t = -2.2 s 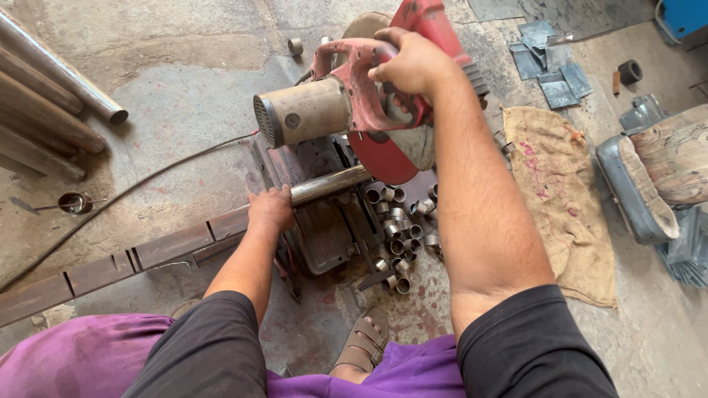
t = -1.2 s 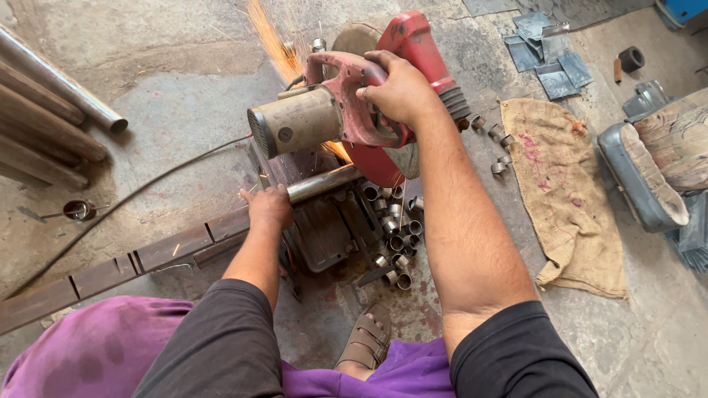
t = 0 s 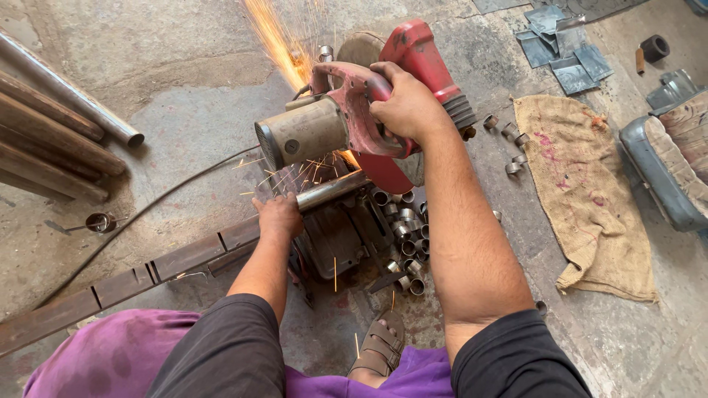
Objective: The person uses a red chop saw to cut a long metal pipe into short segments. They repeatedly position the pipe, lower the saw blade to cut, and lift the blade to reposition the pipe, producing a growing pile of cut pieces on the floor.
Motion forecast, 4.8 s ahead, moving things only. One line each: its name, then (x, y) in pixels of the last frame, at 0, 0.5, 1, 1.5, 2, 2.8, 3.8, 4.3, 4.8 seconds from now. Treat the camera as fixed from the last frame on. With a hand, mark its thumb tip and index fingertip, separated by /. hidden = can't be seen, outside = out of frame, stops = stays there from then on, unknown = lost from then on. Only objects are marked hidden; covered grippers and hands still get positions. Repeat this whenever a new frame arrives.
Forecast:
red chop saw: (365, 121) (367, 122) (367, 125) (368, 128) (368, 131) (371, 135) (371, 142) (372, 144) (372, 148)
right hand: (377, 110)/(373, 68) (379, 113)/(376, 70) (380, 117)/(378, 73) (381, 122)/(379, 79) (383, 127)/(380, 85) (382, 137)/(384, 92) (385, 151)/(389, 108) (385, 157)/(390, 114) (385, 163)/(392, 120)

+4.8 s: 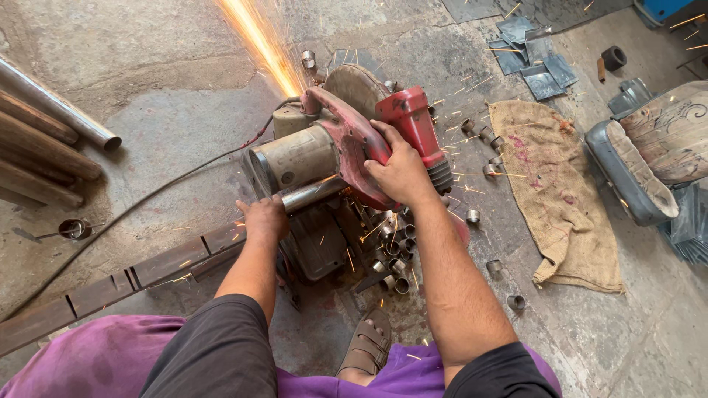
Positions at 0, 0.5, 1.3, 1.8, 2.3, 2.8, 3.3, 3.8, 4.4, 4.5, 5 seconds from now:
red chop saw: (354, 149) (354, 150) (353, 152) (349, 102) (348, 102) (343, 100) (345, 107) (328, 119) (339, 120) (351, 126) (329, 87)
short shiny metal pipe: (310, 193) (308, 194) (309, 196) (291, 185) (319, 190) (323, 214) (156, 168) (225, 91) (252, 90) (236, 103) (195, 191)
left hand: (276, 217)/(274, 199) (276, 216)/(275, 199) (278, 219)/(277, 202) (277, 219)/(261, 204) (315, 213)/(303, 204) (301, 238)/(295, 219) (150, 189)/(147, 194) (225, 108)/(214, 109) (250, 114)/(241, 107) (234, 123)/(223, 119) (179, 220)/(166, 194)
right hand: (368, 164)/(374, 121) (368, 166)/(374, 124) (371, 167)/(378, 129) (351, 71)/(350, 33) (355, 66)/(355, 33) (349, 65)/(349, 28) (356, 84)/(353, 46) (344, 109)/(339, 66) (362, 121)/(356, 76) (368, 119)/(363, 74) (331, 53)/(333, 17)

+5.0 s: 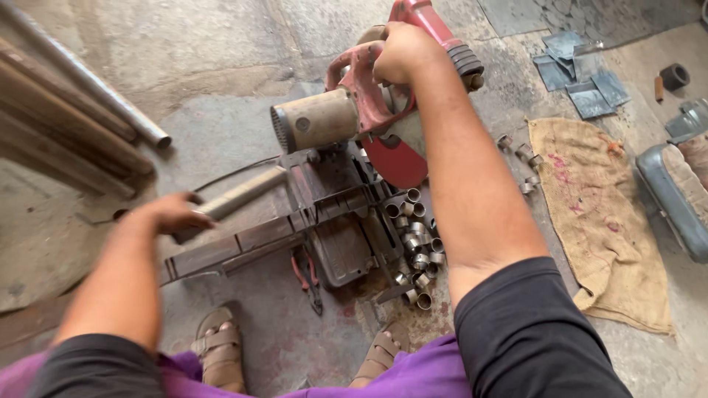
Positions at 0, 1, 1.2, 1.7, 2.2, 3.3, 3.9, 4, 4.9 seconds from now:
red chop saw: (374, 108) (369, 114) (366, 115) (359, 117) (356, 121) (368, 126) (367, 133) stops
short shiny metal pipe: (232, 201) (310, 207) (321, 212) (323, 212) (324, 214) (333, 206) stops
left hand: (215, 227)/(204, 203) (297, 229)/(288, 209) (299, 226)/(298, 215) (301, 234)/(296, 216) (300, 235)/(292, 220) (302, 228)/(301, 215) stops
right hand: (380, 76)/(383, 46) (375, 84)/(384, 56) (370, 77)/(381, 56) (363, 84)/(373, 58) (357, 90)/(371, 67) (373, 108)/(372, 76) (374, 121)/(378, 91) (374, 124)/(379, 93) (372, 130)/(380, 101)

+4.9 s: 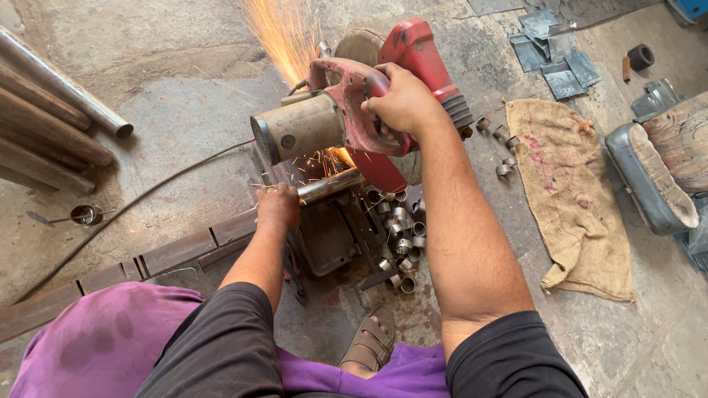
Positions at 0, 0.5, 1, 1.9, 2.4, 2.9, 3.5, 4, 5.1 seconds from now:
red chop saw: (361, 118) (362, 119) (363, 120) (365, 123) (366, 125) (365, 130) (367, 135) (368, 141) (369, 148)
right hand: (364, 109)/(372, 74) (365, 109)/(374, 74) (367, 109)/(375, 76) (369, 114)/(377, 81) (370, 118)/(379, 85) (372, 127)/(380, 92) (375, 136)/(383, 101) (376, 145)/(385, 109) (380, 159)/(392, 125)

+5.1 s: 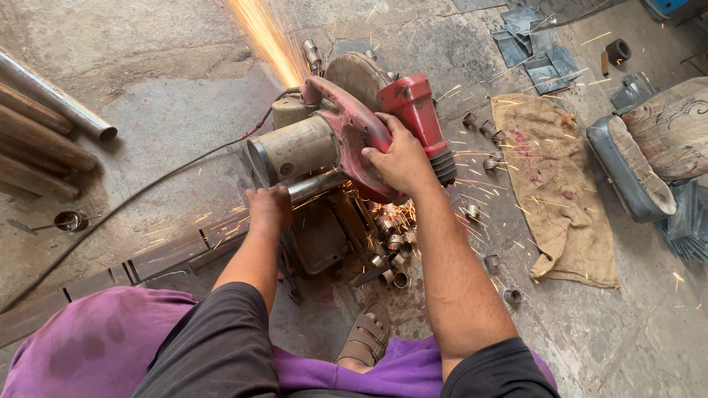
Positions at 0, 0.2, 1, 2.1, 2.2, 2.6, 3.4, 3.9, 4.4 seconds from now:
red chop saw: (354, 143) (354, 144) hidden (349, 120) (346, 112) (343, 114) (341, 115) (337, 118) (335, 118)
short shiny metal pipe: (311, 187) (311, 187) (312, 186) (312, 190) (311, 195) (297, 183) (314, 205) stops
left hand: (282, 207)/(281, 198) (282, 207)/(280, 199) (282, 206)/(282, 200) (284, 210)/(281, 197) (288, 221)/(280, 204) (292, 213)/(280, 203) (295, 230)/(291, 208) (291, 224)/(283, 207) (295, 221)/(281, 203)

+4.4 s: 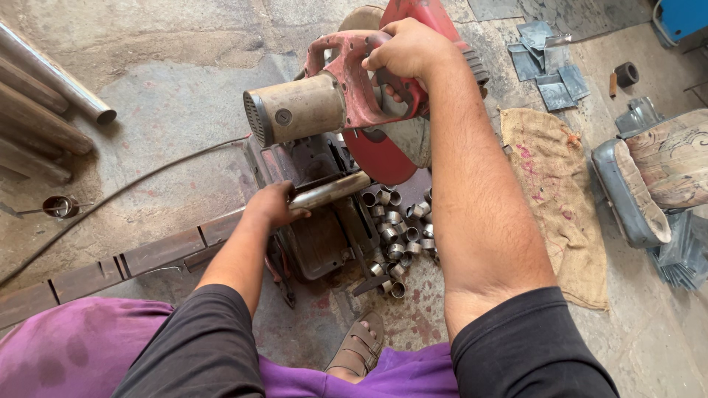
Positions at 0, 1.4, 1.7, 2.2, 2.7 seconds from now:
red chop saw: (362, 97) (368, 99) (367, 105) (368, 115) (369, 116)
left hand: (304, 212)/(291, 193) (300, 205)/(295, 193) (298, 204)/(296, 192) stops
right hand: (369, 66)/(371, 49) (375, 73)/(377, 63) (378, 84)/(382, 80) (378, 103)/(384, 92) (375, 102)/(383, 92)

